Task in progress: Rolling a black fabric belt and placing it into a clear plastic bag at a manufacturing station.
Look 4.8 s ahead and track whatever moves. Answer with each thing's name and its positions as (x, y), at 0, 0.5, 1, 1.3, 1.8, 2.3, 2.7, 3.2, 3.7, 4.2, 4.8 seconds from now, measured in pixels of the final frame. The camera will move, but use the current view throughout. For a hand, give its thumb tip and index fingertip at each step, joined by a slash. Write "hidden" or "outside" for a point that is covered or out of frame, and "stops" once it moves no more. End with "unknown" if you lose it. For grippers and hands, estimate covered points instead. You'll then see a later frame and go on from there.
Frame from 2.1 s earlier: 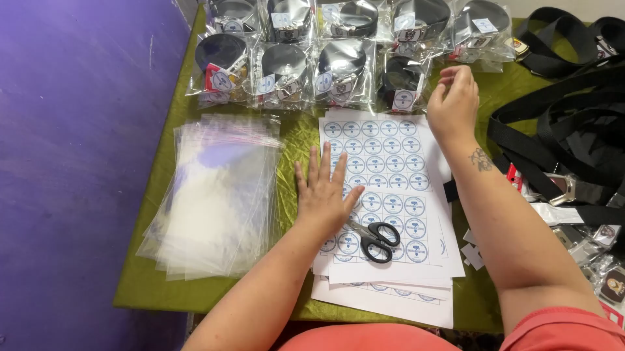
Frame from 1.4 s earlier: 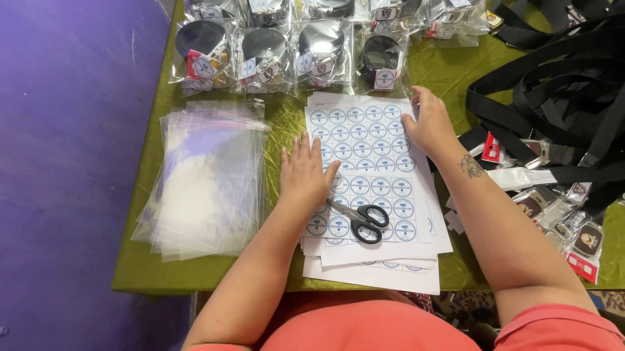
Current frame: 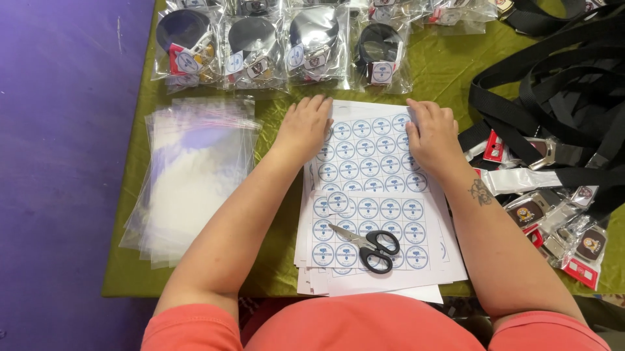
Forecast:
stack of white sticker sheets with blue round logos: (376, 199) (379, 203) (376, 188) (369, 188) (368, 188) (365, 183) stops
left hand: (329, 120)/(328, 100) (330, 126)/(319, 113) (331, 115)/(329, 101) (315, 117)/(304, 81) (345, 241)/(347, 177) (339, 249)/(345, 187) (336, 248)/(341, 187) (337, 247)/(342, 186) (305, 195)/(291, 159) (303, 229)/(291, 193) (305, 219)/(297, 181)
right hand: (410, 124)/(409, 101) (408, 126)/(412, 112) (422, 122)/(445, 93) (413, 124)/(421, 100) (445, 165)/(427, 142) (441, 178)/(420, 155) (438, 175)/(431, 167) (459, 201)/(437, 180) (430, 249)/(433, 204) (418, 265)/(418, 219) (391, 263)/(410, 206)

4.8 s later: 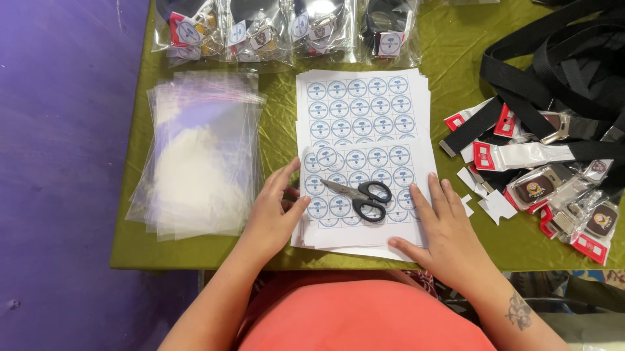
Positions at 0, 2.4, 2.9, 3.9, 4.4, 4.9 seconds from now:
black fabric belt with metal buckle: hidden hidden (432, 114) (396, 101) (310, 71) (386, 131)
left hand: (306, 196)/(298, 158) (346, 84)/(336, 9) (410, 128)/(414, 103) (391, 94)/(394, 79) outside (326, 91)/(300, 20)
right hand: (393, 242)/(414, 185) outside (427, 131)/(431, 127) (400, 111)/(415, 48) (369, 142)/(369, 138) (395, 139)/(419, 149)

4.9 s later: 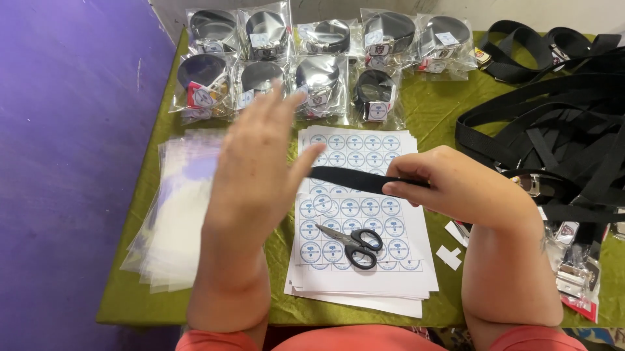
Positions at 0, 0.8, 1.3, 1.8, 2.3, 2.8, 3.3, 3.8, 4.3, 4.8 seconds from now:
black fabric belt with metal buckle: (376, 183) (380, 199) (380, 183) (393, 174) (402, 162) (391, 200) (411, 203) (411, 190) (380, 169) (389, 127)
left hand: (326, 150)/(305, 97) (362, 198)/(355, 203) (319, 179)/(323, 184) (289, 175)/(295, 172) (333, 174)/(327, 171) (382, 197)/(383, 197) (368, 200)/(368, 203) (331, 185)/(336, 183) (268, 151)/(278, 150) (238, 121)/(249, 114)
right hand: (384, 190)/(405, 200) (380, 208)/(402, 212) (436, 193)/(438, 195) (496, 182)/(497, 186) (480, 188)/(485, 193) (397, 205)/(416, 207) (448, 202)/(453, 208) (494, 189)/(497, 192) (484, 186)/(491, 194) (517, 145)/(525, 150)

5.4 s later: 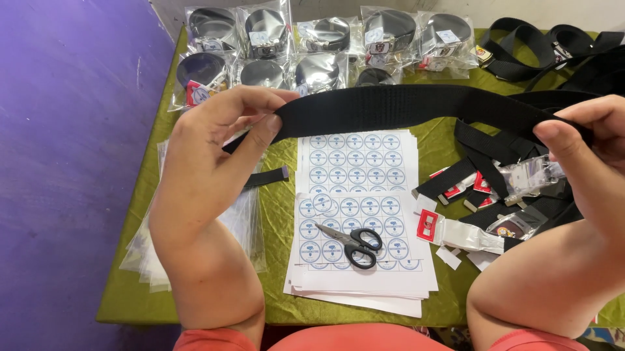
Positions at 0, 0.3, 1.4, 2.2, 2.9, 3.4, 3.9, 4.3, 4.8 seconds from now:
black fabric belt with metal buckle: (410, 102) (426, 71) (450, 78) (429, 149) (422, 129) (426, 158) (386, 174) (464, 141) (466, 149)
left hand: (273, 119)/(285, 112) (330, 135)/(344, 126) (353, 131)/(360, 114) (371, 157)/(366, 155) (274, 138)/(269, 138) (311, 168)/(313, 148) (347, 175)/(352, 154) (377, 164)/(379, 143) (379, 173)/(387, 162)
right hand: (542, 125)/(558, 123) (528, 119)/(532, 115) (417, 130)/(406, 122) (475, 126)/(466, 128) (565, 96)/(558, 98) (518, 107)/(514, 99) (406, 178)/(403, 177) (481, 149)/(485, 146) (486, 159)/(488, 149)

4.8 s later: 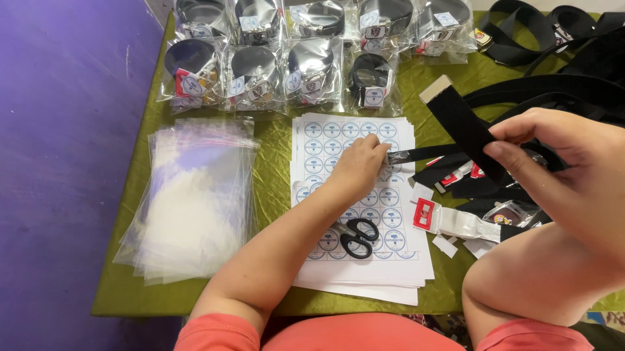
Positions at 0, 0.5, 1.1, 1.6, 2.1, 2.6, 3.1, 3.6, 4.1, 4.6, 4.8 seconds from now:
black fabric belt with metal buckle: (469, 137) (462, 142) (410, 154) (359, 150) (364, 129) (377, 149) (374, 161) (378, 163) (375, 161) (363, 151) (368, 148)
left hand: (378, 162)/(387, 151) (307, 129)/(324, 130) (357, 115)/(359, 120) (350, 110)/(354, 74) (324, 107)/(324, 77) (341, 152)/(349, 140) (347, 147)/(360, 139) (344, 139)/(352, 140) (341, 136)/(351, 137) (318, 126)/(324, 124) (321, 136)/(330, 133)
right hand: (492, 146)/(495, 136) (486, 132)/(483, 100) (426, 115)/(410, 104) (405, 129)/(386, 105) (404, 152)/(399, 141) (399, 155)/(397, 139) (384, 155)/(385, 152) (395, 170)/(383, 156) (396, 166)/(376, 148) (380, 171)/(377, 165) (372, 168)/(373, 165)

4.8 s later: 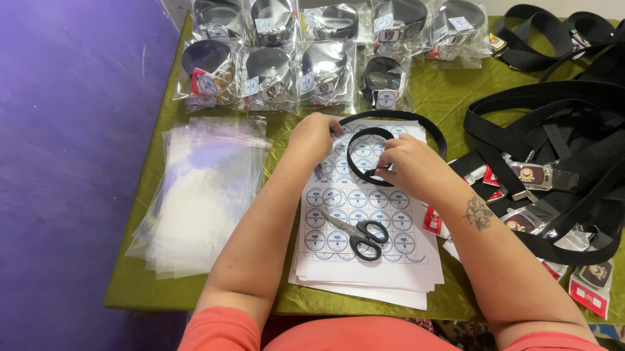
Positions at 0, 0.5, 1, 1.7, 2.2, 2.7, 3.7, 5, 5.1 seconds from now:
left hand: (331, 139)/(339, 136) (335, 134)/(342, 122) (344, 144)/(344, 120) (335, 151)/(353, 133) (371, 151)/(370, 148) (351, 139)/(354, 135) (339, 147)/(339, 142) (355, 154)/(355, 149) (356, 160)/(360, 156)
right hand: (380, 171)/(381, 168) (391, 159)/(379, 152) (397, 143)/(394, 142) (389, 153)/(392, 149) (380, 152)/(379, 144) (368, 159)/(368, 158) (378, 158)/(367, 154) (386, 150)/(385, 147) (386, 150)/(383, 148)

